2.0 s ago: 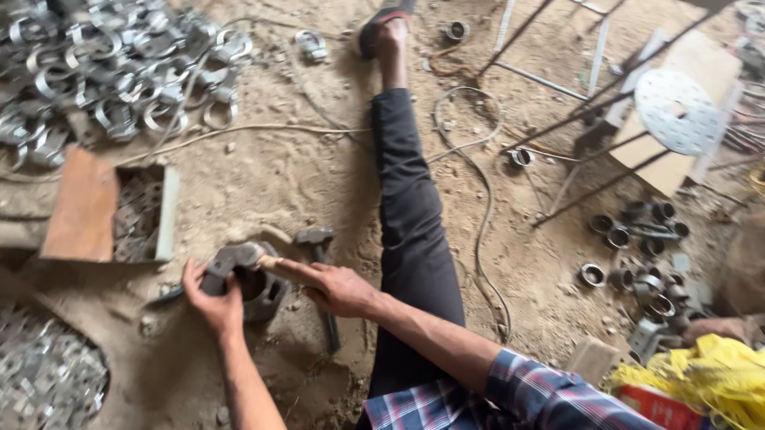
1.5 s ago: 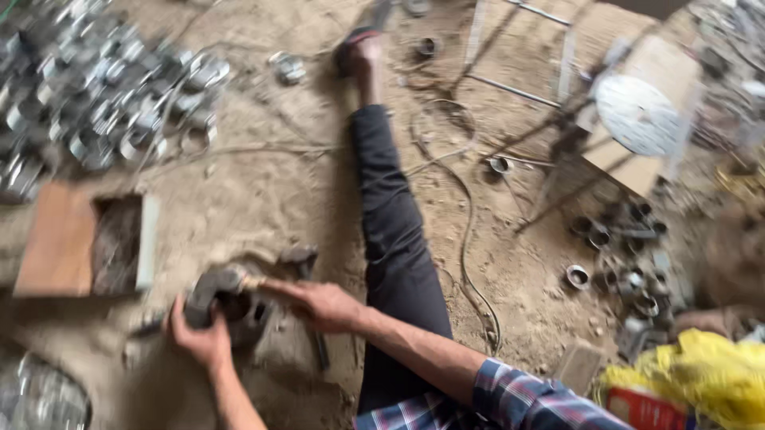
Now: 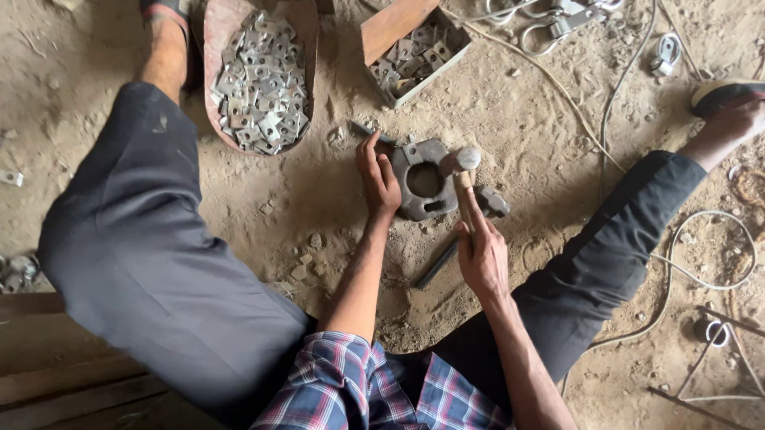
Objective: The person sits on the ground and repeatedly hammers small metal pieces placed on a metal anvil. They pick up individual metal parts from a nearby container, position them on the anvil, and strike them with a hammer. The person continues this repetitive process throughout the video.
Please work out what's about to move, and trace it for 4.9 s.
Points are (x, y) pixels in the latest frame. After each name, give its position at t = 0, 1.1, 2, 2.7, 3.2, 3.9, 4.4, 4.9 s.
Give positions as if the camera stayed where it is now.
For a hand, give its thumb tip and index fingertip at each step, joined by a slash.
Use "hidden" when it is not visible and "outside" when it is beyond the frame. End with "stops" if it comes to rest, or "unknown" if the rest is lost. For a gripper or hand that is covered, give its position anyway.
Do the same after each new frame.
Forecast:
wooden-handled hammer: (464, 186) (459, 183) (461, 186) (462, 185) (464, 185) (457, 181) (443, 163) (427, 168)
small metal plate with hole: (411, 153) (406, 153) (411, 157) (413, 153) (405, 154) (404, 155) (399, 151) (395, 144)
left hand: (380, 153)/(376, 130) (411, 162)/(396, 133) (418, 166)/(406, 139) (419, 163)/(407, 134) (409, 168)/(399, 143) (392, 155)/(380, 130) (372, 152)/(359, 130) (379, 154)/(373, 128)
right hand: (464, 227)/(473, 187) (455, 225)/(468, 188) (455, 226)/(467, 184) (453, 223)/(470, 180) (455, 223)/(473, 181) (456, 214)/(470, 179) (435, 192)/(448, 160) (426, 204)/(435, 170)

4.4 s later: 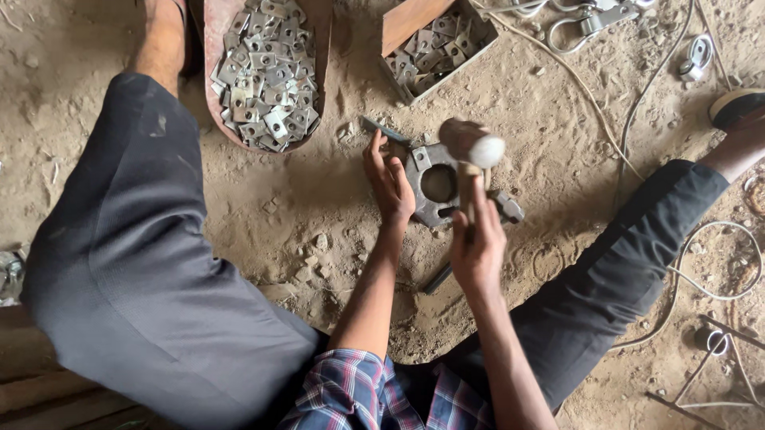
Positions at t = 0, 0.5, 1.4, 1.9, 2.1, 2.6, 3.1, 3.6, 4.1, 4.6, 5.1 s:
wooden-handled hammer: (472, 179) (451, 178) (486, 200) (483, 204) (489, 204) (519, 218) (493, 201) (503, 204) (505, 204) (500, 204) (494, 202)
small metal plate with hole: (421, 158) (416, 149) (427, 160) (431, 162) (429, 162) (446, 170) (442, 163) (438, 157) (427, 155) (425, 163) (428, 161)
left hand: (393, 158)/(378, 130) (399, 159)/(393, 130) (432, 172)/(429, 147) (430, 181)/(432, 153) (422, 179)/(420, 142) (447, 181)/(452, 172) (429, 175)/(435, 163) (435, 162)/(440, 147) (424, 164)/(422, 147) (427, 174)/(426, 149) (424, 176)/(425, 154)
right hand: (460, 209)/(479, 176) (446, 217)/(459, 181) (476, 239)/(493, 202) (473, 241)/(490, 203) (476, 247)/(492, 204) (501, 253)/(528, 213) (490, 245)/(496, 224) (493, 243)/(511, 200) (490, 242)/(511, 201) (490, 242)/(508, 204) (482, 239)/(501, 198)

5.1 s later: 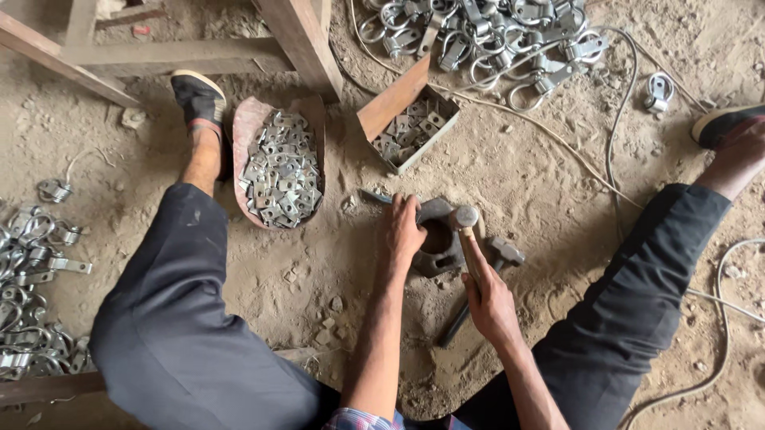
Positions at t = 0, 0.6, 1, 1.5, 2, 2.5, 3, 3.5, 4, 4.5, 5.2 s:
wooden-handled hammer: (469, 240) (472, 240) (469, 239) (468, 237) (470, 238) (470, 238) (450, 211) (425, 219) (460, 235) stops
small metal plate with hole: (420, 215) (408, 213) (408, 216) (416, 211) (415, 214) (413, 211) (410, 208) (405, 206) (406, 215) stops
left hand: (419, 229)/(415, 209) (412, 215)/(404, 205) (415, 229)/(408, 206) (428, 224)/(413, 198) (423, 225)/(413, 201) (399, 218)/(396, 197) (387, 220)/(386, 198) (389, 223)/(387, 200) (387, 228)/(391, 209) (387, 219)/(392, 210) (402, 218)/(394, 205)
right hand: (465, 276)/(472, 236) (467, 278)/(475, 238) (466, 278)/(474, 238) (468, 273)/(474, 232) (468, 273)/(477, 233) (468, 273)/(478, 238) (445, 244)/(458, 211) (427, 252)/(432, 215) (459, 268)/(469, 231) stops

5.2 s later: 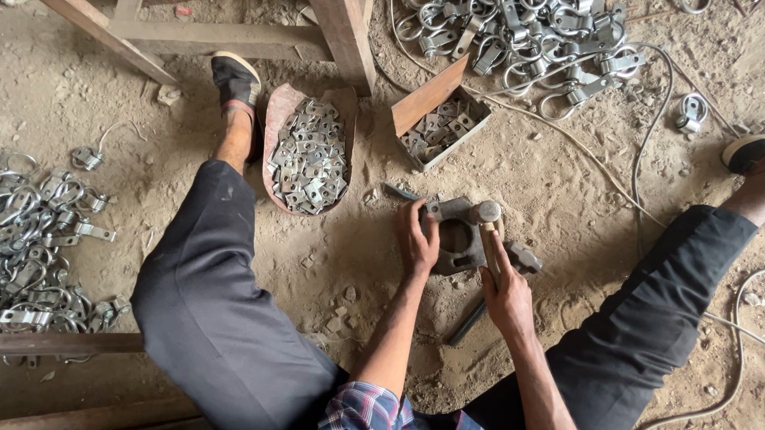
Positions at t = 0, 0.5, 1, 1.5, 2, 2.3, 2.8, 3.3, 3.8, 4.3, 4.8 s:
wooden-handled hammer: (488, 235) (489, 234) (488, 230) (489, 230) (485, 229) (487, 216) (440, 217) (474, 231) (485, 226) stops
left hand: (429, 212)/(423, 199) (424, 211)/(426, 202) (417, 207)/(425, 200) (420, 206)/(424, 199) (409, 209)/(415, 195) (404, 209)/(409, 194) (403, 212)/(406, 196) (418, 214)/(410, 192) (440, 218)/(431, 195) (443, 209)/(432, 196) (433, 213)/(429, 198)
right hand: (484, 269)/(500, 234) (484, 262)/(498, 230) (481, 258)/(497, 228) (481, 258)/(494, 228) (480, 257)/(491, 227) (475, 247)/(489, 216) (446, 253)/(443, 217) (474, 261)/(482, 228) (482, 257)/(491, 221) stops

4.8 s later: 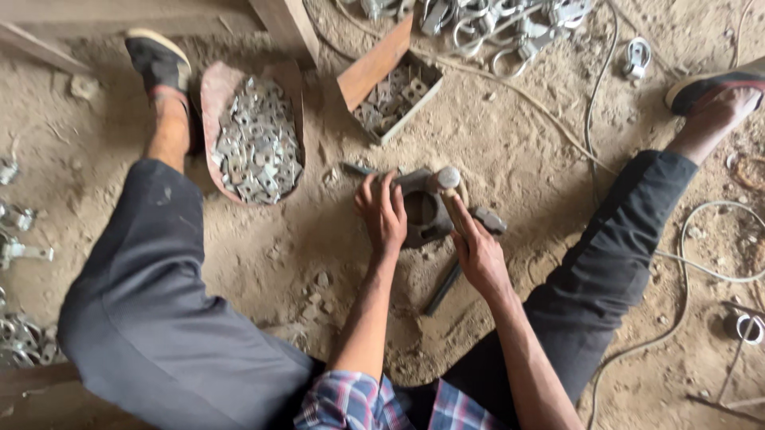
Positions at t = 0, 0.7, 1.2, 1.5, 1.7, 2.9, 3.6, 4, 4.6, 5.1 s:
wooden-handled hammer: (452, 202) (450, 202) (451, 200) (449, 200) (450, 200) (424, 195) (398, 196) (443, 200) (439, 208) (441, 205)
small metal plate with hole: (393, 184) (397, 184) (394, 181) (393, 183) (394, 183) (386, 182) (387, 184) (387, 185) (371, 184) (385, 184)
left hand: (398, 189)/(392, 174) (405, 188)/(392, 177) (402, 187)/(386, 168) (400, 192)/(389, 171) (389, 186)/(381, 167) (370, 186)/(382, 171) (366, 189)/(357, 166) (394, 191)/(384, 172) (377, 179)/(372, 170) (388, 184)/(382, 179)
right hand: (455, 233)/(460, 196) (453, 233)/(460, 197) (451, 231)/(459, 195) (450, 232)/(458, 195) (448, 231)/(457, 194) (431, 222)/(432, 193) (409, 224)/(406, 190) (443, 232)/(448, 199) stops

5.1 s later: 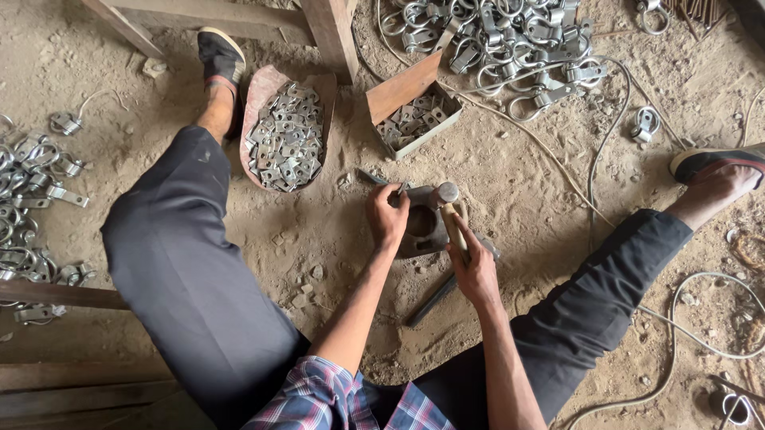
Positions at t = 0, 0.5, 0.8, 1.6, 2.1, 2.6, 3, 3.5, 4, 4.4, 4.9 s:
wooden-handled hammer: (448, 215) (451, 213) (452, 213) (430, 197) (431, 199) (446, 219) (450, 223) (448, 221) (444, 220) (444, 220) (443, 210)
small metal plate with hole: hidden hidden hidden hidden hidden hidden hidden hidden hidden (351, 139) (407, 188)
left hand: (404, 191)/(399, 185) (411, 202)/(401, 193) (419, 206)/(394, 178) (386, 195)/(383, 171) (402, 193)/(396, 179) (392, 177)/(390, 173) (396, 92)/(386, 84) (304, 143)/(279, 136) (312, 144)/(285, 138) (363, 138)/(340, 125) (415, 203)/(401, 186)
right hand: (448, 246)/(457, 215) (451, 243)/(458, 212) (452, 241)/(460, 211) (430, 219)/(434, 191) (435, 226)/(438, 199) (448, 248)/(451, 215) (452, 252)/(454, 218) (449, 250)/(451, 219) (444, 249)/(449, 217) (446, 249)/(448, 217) (447, 240)/(448, 208)

